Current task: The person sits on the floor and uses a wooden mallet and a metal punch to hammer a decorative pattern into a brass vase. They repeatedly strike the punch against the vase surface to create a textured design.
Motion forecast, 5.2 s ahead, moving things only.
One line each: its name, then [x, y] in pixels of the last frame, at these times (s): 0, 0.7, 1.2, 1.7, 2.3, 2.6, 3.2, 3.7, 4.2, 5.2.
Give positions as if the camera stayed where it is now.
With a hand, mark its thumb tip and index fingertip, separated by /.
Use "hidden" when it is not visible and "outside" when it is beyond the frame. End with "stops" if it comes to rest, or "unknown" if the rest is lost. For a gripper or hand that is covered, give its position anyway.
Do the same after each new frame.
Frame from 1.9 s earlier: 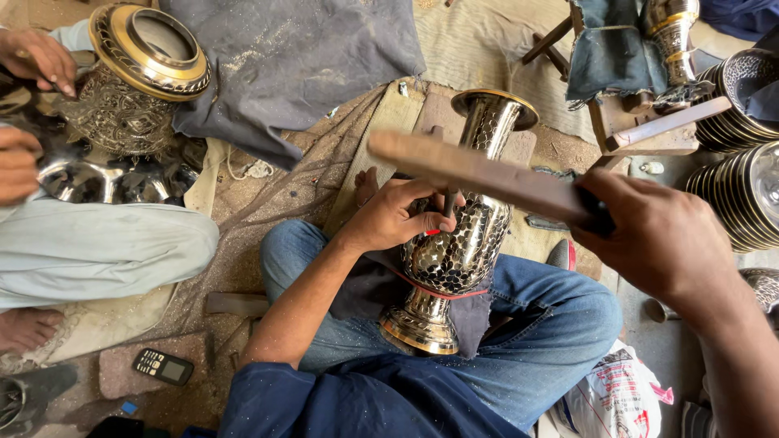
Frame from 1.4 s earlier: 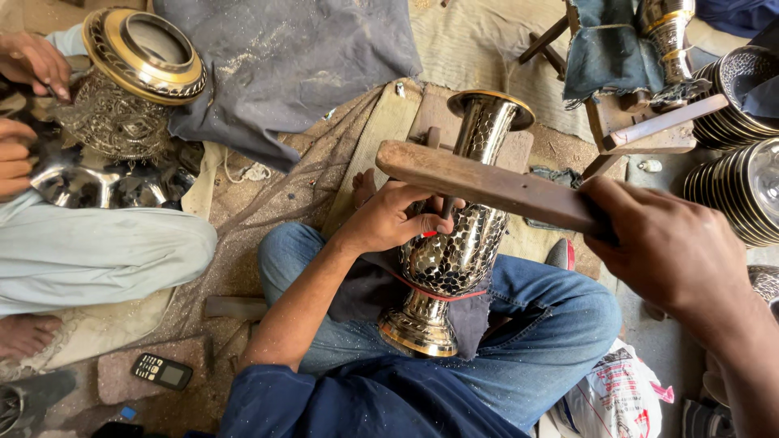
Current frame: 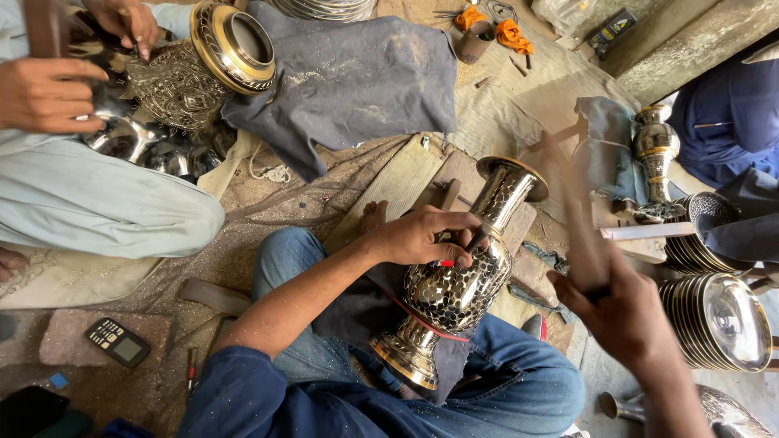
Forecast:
flat wooden mallet stick: [575, 219] [610, 207] [546, 228] [529, 242] [538, 237] [591, 219] [539, 224] [609, 182] [590, 197] [626, 362]
small metal punch: [469, 247] [471, 244] [475, 243] [473, 249] [473, 243] [476, 243] [478, 242] [478, 242] [479, 242] [453, 146]
left hand: [465, 266]/[487, 222] [470, 262]/[494, 228] [469, 263]/[498, 227] [471, 265]/[488, 244] [467, 255]/[496, 223] [472, 262]/[497, 233] [470, 263]/[494, 229] [472, 262]/[493, 235] [469, 262]/[490, 236] [473, 151]/[476, 142]
right hand: [552, 284]/[568, 259] [592, 262]/[616, 246] [591, 287]/[609, 265] [583, 295]/[603, 273] [579, 302]/[599, 283] [598, 296]/[625, 277] [564, 278]/[583, 256] [573, 278]/[598, 255] [575, 293]/[603, 272] [551, 372]/[552, 366]

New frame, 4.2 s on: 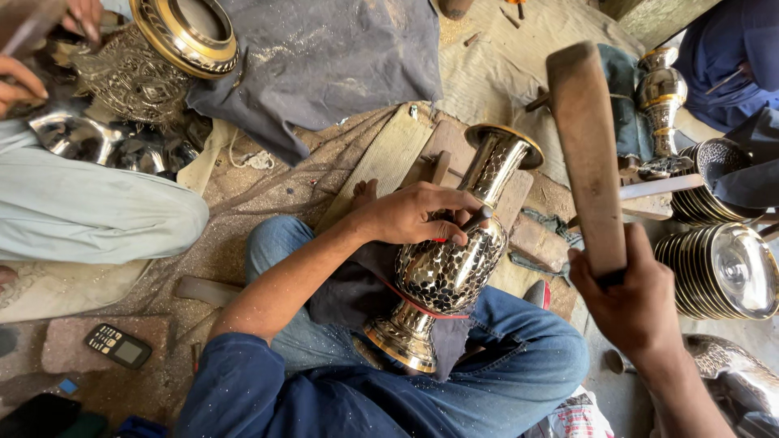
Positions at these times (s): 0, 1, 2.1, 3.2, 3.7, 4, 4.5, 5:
flat wooden mallet stick: [590, 164] [631, 334] [445, 357] [595, 336] [582, 277] [600, 282] [561, 289] [555, 277]
small metal punch: [471, 223] [440, 117] [508, 142] [495, 229] [503, 246] [506, 245] [494, 246] [494, 243]
left hand: [462, 245]/[483, 216] [462, 122]/[464, 110] [531, 161]/[489, 146] [502, 249]/[510, 221] [501, 259]/[510, 235] stops
right hand: [576, 268]/[605, 244] [554, 347]/[555, 341] [428, 379]/[434, 358] [513, 336]/[523, 322] [584, 337]/[611, 298] [594, 337]/[613, 307] [599, 338]/[631, 308] [599, 331]/[632, 297]

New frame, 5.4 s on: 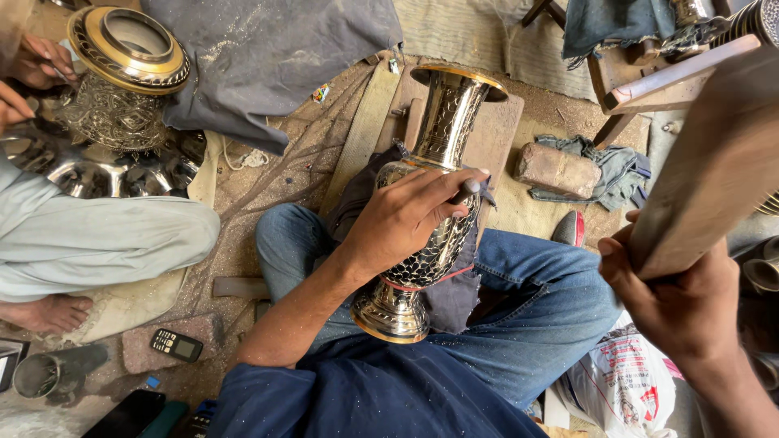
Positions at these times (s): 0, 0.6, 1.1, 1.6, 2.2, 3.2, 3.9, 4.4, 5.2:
flat wooden mallet stick: [706, 176] [542, 206] [597, 196] [587, 209] [579, 219] [532, 129] [564, 202] [671, 126] [557, 181]
small metal punch: [463, 192] [455, 197] [459, 194] [463, 193] [468, 194] [436, 193] [436, 200] [448, 194] [448, 193]
left hand: [460, 214]/[470, 178] [464, 211]/[464, 183] [461, 214]/[472, 177] [462, 214]/[469, 178] [464, 212]/[476, 178] [448, 210]/[450, 179] [452, 209]/[450, 184] [454, 213]/[462, 177] [453, 209]/[456, 177]
right hand: [601, 255]/[643, 219] [603, 254]/[624, 211] [611, 266]/[626, 239] [621, 275]/[656, 243] [628, 287]/[649, 251] [561, 209]/[601, 161] [579, 225]/[601, 190] [587, 206]/[618, 171] [605, 230]/[633, 190]

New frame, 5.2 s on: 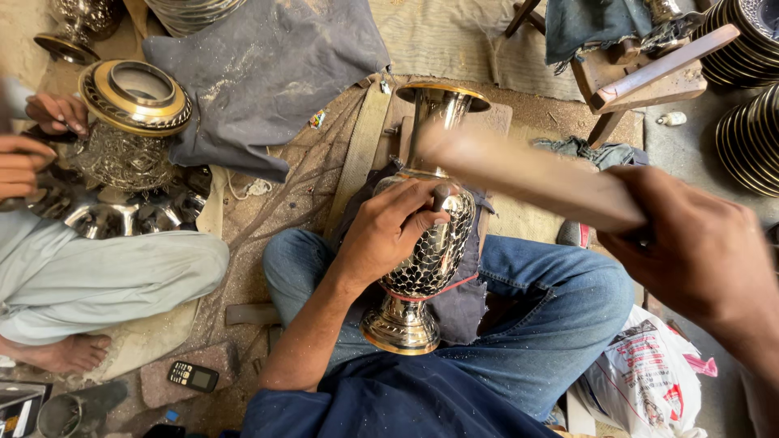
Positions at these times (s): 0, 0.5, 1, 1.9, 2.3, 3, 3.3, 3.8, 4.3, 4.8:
flat wooden mallet stick: [542, 183] [559, 174] [555, 135] [659, 107] [545, 175] [567, 192] [634, 168] [618, 199] [689, 196] [606, 207]
small metal punch: [438, 202] [417, 198] [432, 198] [428, 200] [431, 204] [444, 204] [448, 203] [452, 206] [456, 208] [457, 213]
left hand: [445, 217]/[445, 186] [427, 211]/[426, 185] [440, 217]/[439, 178] [442, 221]/[442, 189] [445, 222]/[445, 194] [442, 224]/[451, 183] [442, 225]/[453, 183] [445, 226]/[457, 191] [444, 227]/[460, 194] [443, 228]/[464, 196]
right hand: [592, 225]/[614, 184] [610, 232]/[630, 181] [567, 220]/[584, 185] [554, 181]/[562, 160] [568, 189]/[577, 169] [607, 225]/[630, 188] [633, 232]/[648, 199] [619, 234]/[633, 214] [596, 226]/[612, 203] [610, 230]/[623, 218]

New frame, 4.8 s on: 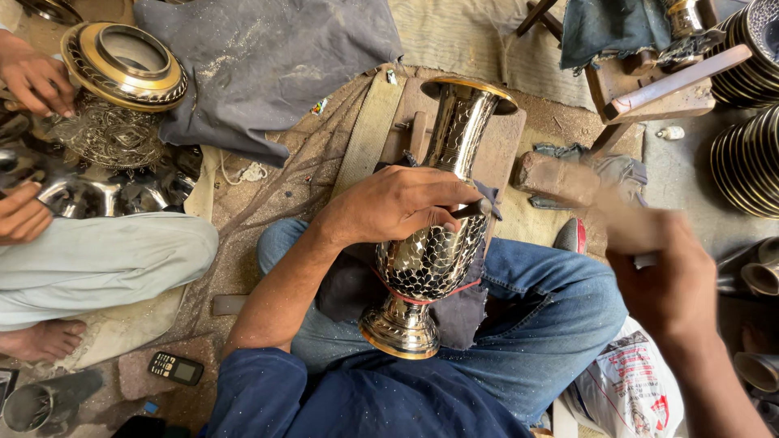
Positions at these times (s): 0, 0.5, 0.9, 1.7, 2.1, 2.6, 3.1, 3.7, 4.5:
flat wooden mallet stick: [615, 213] [604, 243] [605, 214] [505, 188] [552, 182] [548, 229] [620, 223] [595, 223] [571, 245]
small metal punch: [470, 211] [471, 219] [423, 193] [417, 211] [421, 206] [424, 217] [431, 201] [449, 209] [457, 213]
left hand: [454, 225]/[478, 194] [456, 233]/[486, 203] [438, 208]/[439, 192] [431, 217]/[423, 194] [436, 221]/[434, 196] [443, 222]/[435, 202] [435, 223]/[449, 179] [443, 232]/[465, 193] [444, 226]/[473, 196]
right hand: [616, 236]/[631, 225] [631, 264]/[662, 240] [633, 258]/[668, 235] [602, 217]/[580, 165] [634, 260]/[613, 200] [636, 283]/[625, 216] [630, 292]/[671, 242] [596, 277]/[621, 256] [611, 293]/[628, 276]

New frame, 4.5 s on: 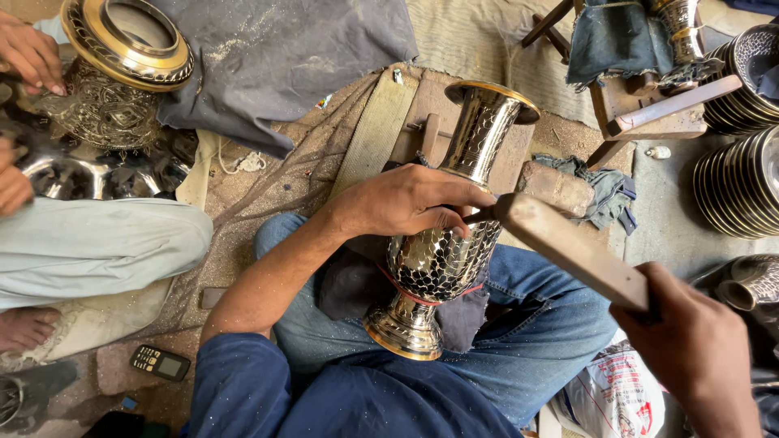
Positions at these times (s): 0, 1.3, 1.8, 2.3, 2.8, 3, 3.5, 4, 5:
flat wooden mallet stick: [575, 253] [586, 254] [652, 297] [628, 308] [581, 220] [671, 226] [539, 221] [589, 201] [623, 222]
small metal punch: [477, 217] [489, 227] [490, 232] [471, 212] [481, 218] [481, 212] [477, 219] [486, 213] [490, 218]
left hand: [463, 228]/[493, 201] [470, 241]/[504, 217] [467, 240]/[500, 223] [481, 234]/[482, 202] [484, 233]/[487, 209] [484, 231]/[485, 202] [483, 232]/[488, 203] stops
right hand: [610, 301]/[628, 285] [621, 277]/[634, 262] [594, 295]/[614, 265] [525, 301]/[549, 280] [615, 277]/[644, 236] [595, 272]/[614, 241] [603, 286]/[627, 255] [606, 290]/[633, 256] [602, 304]/[632, 274]

